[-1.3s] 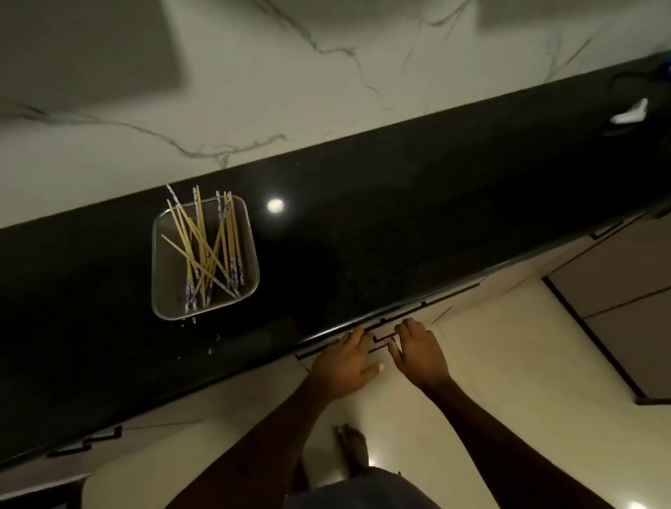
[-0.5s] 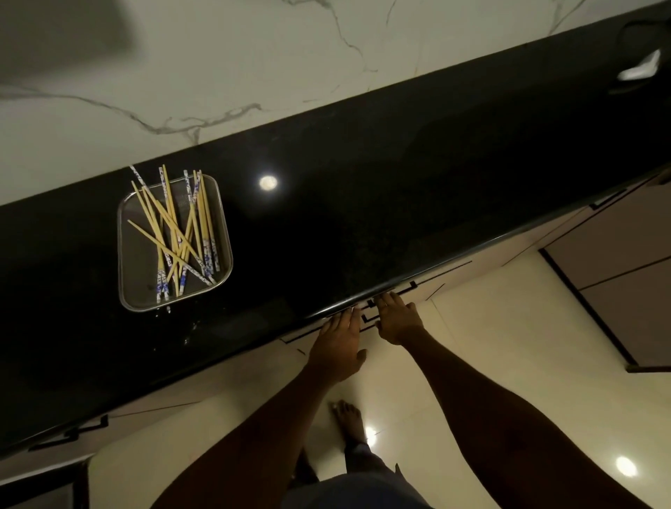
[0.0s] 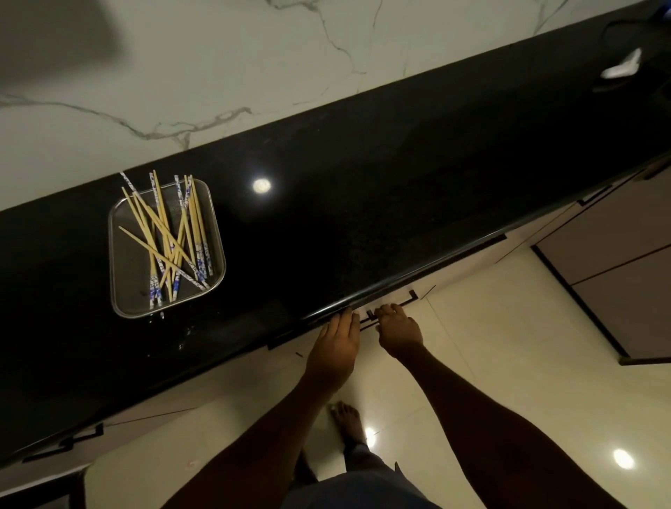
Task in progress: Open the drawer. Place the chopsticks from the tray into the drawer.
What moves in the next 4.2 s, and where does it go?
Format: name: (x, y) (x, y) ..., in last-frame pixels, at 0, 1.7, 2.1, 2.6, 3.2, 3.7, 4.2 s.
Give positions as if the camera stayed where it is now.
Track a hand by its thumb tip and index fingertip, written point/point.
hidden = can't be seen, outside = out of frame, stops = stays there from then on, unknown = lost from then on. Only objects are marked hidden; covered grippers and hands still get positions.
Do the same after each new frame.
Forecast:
kitchen drawer with white interior: (390, 295) (415, 351) (414, 332) stops
bunch of blue-patterned wooden chopsticks: hidden hidden hidden hidden hidden (145, 253) (116, 216)
left hand: (345, 348)/(351, 322) (407, 469)/(395, 448) (385, 400)/(372, 369) (247, 327)/(201, 283) (146, 282)/(105, 257) (135, 282)/(115, 256) (129, 247)/(118, 216)
right hand: (382, 327)/(379, 308) (488, 444)/(481, 446) (398, 371)/(412, 345) (272, 315)/(286, 265) (156, 259)/(164, 253) (177, 280)/(180, 274) (122, 214)/(128, 219)

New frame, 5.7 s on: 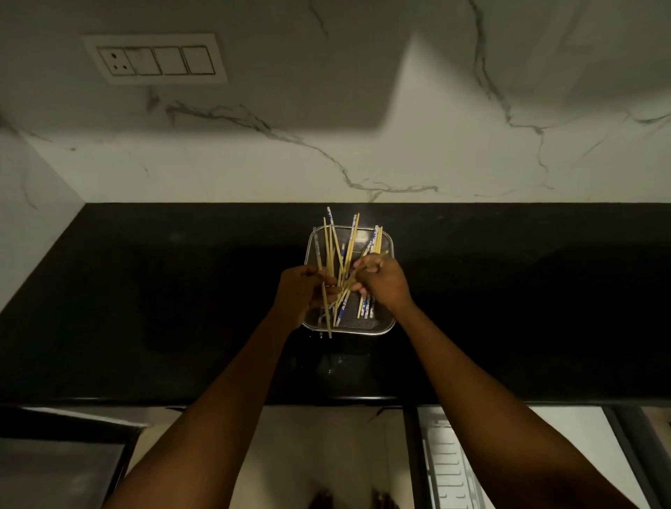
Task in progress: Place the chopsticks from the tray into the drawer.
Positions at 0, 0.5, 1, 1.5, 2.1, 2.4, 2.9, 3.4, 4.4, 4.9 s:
bunch of blue-patterned wooden chopsticks: (323, 285) (351, 295) (344, 299) (327, 303) (328, 297) (335, 293) (331, 299) (322, 304) (321, 301) (334, 293)
left hand: (321, 274)/(328, 274) (348, 279)/(354, 280) (343, 288)/(346, 287) (325, 292)/(329, 292) (327, 287)/(332, 286) (331, 283)/(337, 282) (334, 289)/(336, 288) (322, 295)/(327, 293) (322, 293)/(327, 291) (331, 285)/(337, 281)
right hand: (361, 273)/(359, 270) (352, 278)/(346, 253) (345, 284)/(340, 260) (359, 289)/(362, 287) (359, 285)/(361, 295) (348, 308)/(346, 314) (338, 307)/(337, 318) (350, 285)/(350, 288) (356, 275)/(355, 287) (354, 302)/(347, 317)

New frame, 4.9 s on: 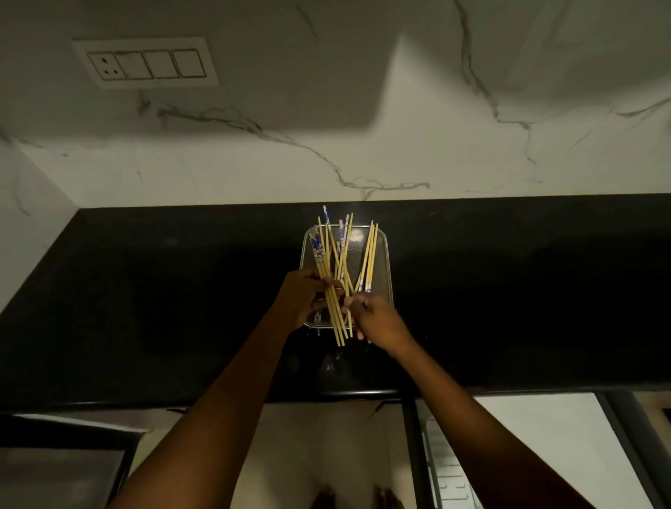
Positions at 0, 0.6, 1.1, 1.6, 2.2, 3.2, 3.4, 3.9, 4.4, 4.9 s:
bunch of blue-patterned wooden chopsticks: (330, 290) (350, 299) (356, 297) (355, 304) (357, 306) (354, 320) (354, 324) (374, 341) (377, 341) (399, 355)
left hand: (327, 283)/(333, 278) (354, 292)/(356, 287) (363, 291)/(361, 281) (353, 274)/(349, 234) (359, 269)/(348, 241) (327, 241)/(344, 251) (337, 248)/(343, 256) (362, 266)/(367, 258) (369, 286)/(368, 266) (396, 315)/(397, 281)
right hand: (350, 298)/(344, 313) (359, 315)/(356, 329) (356, 315)/(359, 326) (361, 326)/(357, 334) (338, 328)/(341, 322) (350, 312)/(348, 341) (354, 306)/(346, 339) (368, 287)/(357, 314) (366, 312)/(357, 329) (390, 323)/(376, 347)

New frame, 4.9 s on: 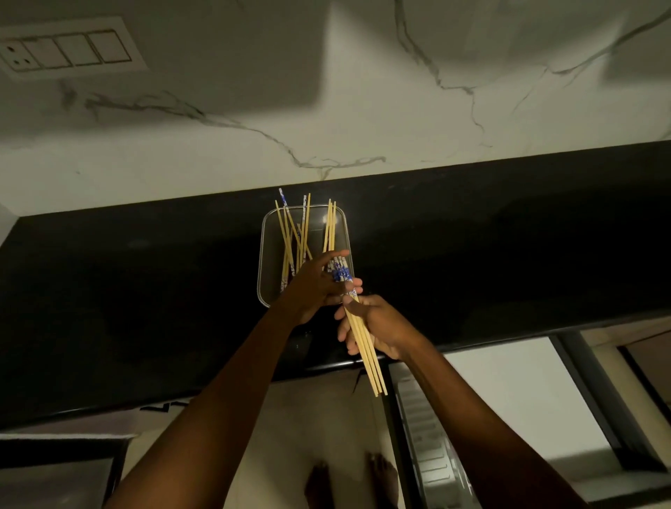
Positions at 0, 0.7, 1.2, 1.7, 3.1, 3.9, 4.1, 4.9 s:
bunch of blue-patterned wooden chopsticks: (358, 323) (410, 340) (447, 383) (439, 412) (418, 437) stops
left hand: (352, 286)/(352, 254) (410, 302)/(404, 273) (456, 369)/(444, 353) (449, 401)/(439, 390) (406, 413)/(409, 409) (407, 412)/(410, 408) (406, 413)/(405, 408) (404, 411)/(403, 408)
right hand: (345, 294)/(335, 318) (411, 336)/(405, 347) (447, 405)/(444, 412) (441, 444)/(440, 445) (431, 435)/(425, 432) (430, 436)/(425, 431) (429, 434)/(424, 429) (431, 438)/(431, 442)

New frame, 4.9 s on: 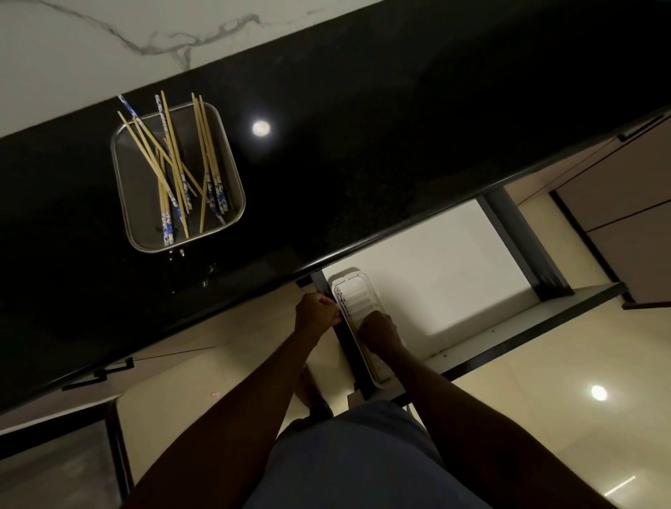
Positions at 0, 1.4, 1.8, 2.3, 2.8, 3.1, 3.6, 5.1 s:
bunch of blue-patterned wooden chopsticks: hidden hidden hidden (159, 161) (146, 161) (120, 179) (118, 197) (167, 204)
left hand: (337, 312)/(336, 310) (173, 210)/(138, 181) (148, 191)/(117, 163) (147, 196)/(135, 180) (139, 173)/(139, 170) (123, 175)/(123, 172) (110, 188)/(117, 186) (164, 194)/(157, 189)
right hand: (368, 327)/(370, 330) (190, 207)/(186, 165) (156, 170)/(155, 158) (166, 177)/(167, 179) (149, 178)/(164, 189) (139, 189)/(148, 203) (159, 157)/(164, 158) (178, 195)/(163, 194)

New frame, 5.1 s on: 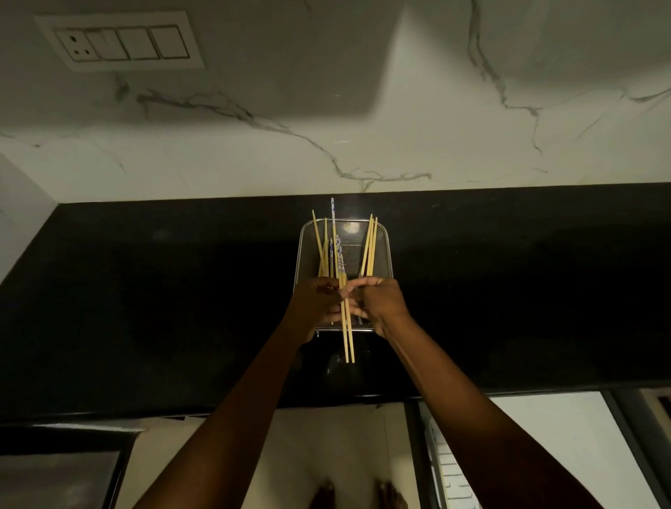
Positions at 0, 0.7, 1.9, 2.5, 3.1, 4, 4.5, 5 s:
bunch of blue-patterned wooden chopsticks: (345, 299) (321, 300) (332, 297) (325, 294) (308, 296) (326, 291) (357, 302) (399, 319)
left hand: (346, 290)/(345, 286) (322, 292)/(325, 291) (329, 293)/(335, 287) (328, 291)/(326, 284) (312, 289)/(312, 286) (327, 291)/(325, 283) (358, 300)/(357, 292) (402, 317)/(397, 308)
right hand: (355, 295)/(346, 290) (346, 306)/(346, 305) (356, 328)/(352, 328) (339, 324)/(340, 321) (339, 265)/(336, 272) (341, 306)/(334, 297) (371, 309)/(364, 302) (407, 327)/(404, 323)

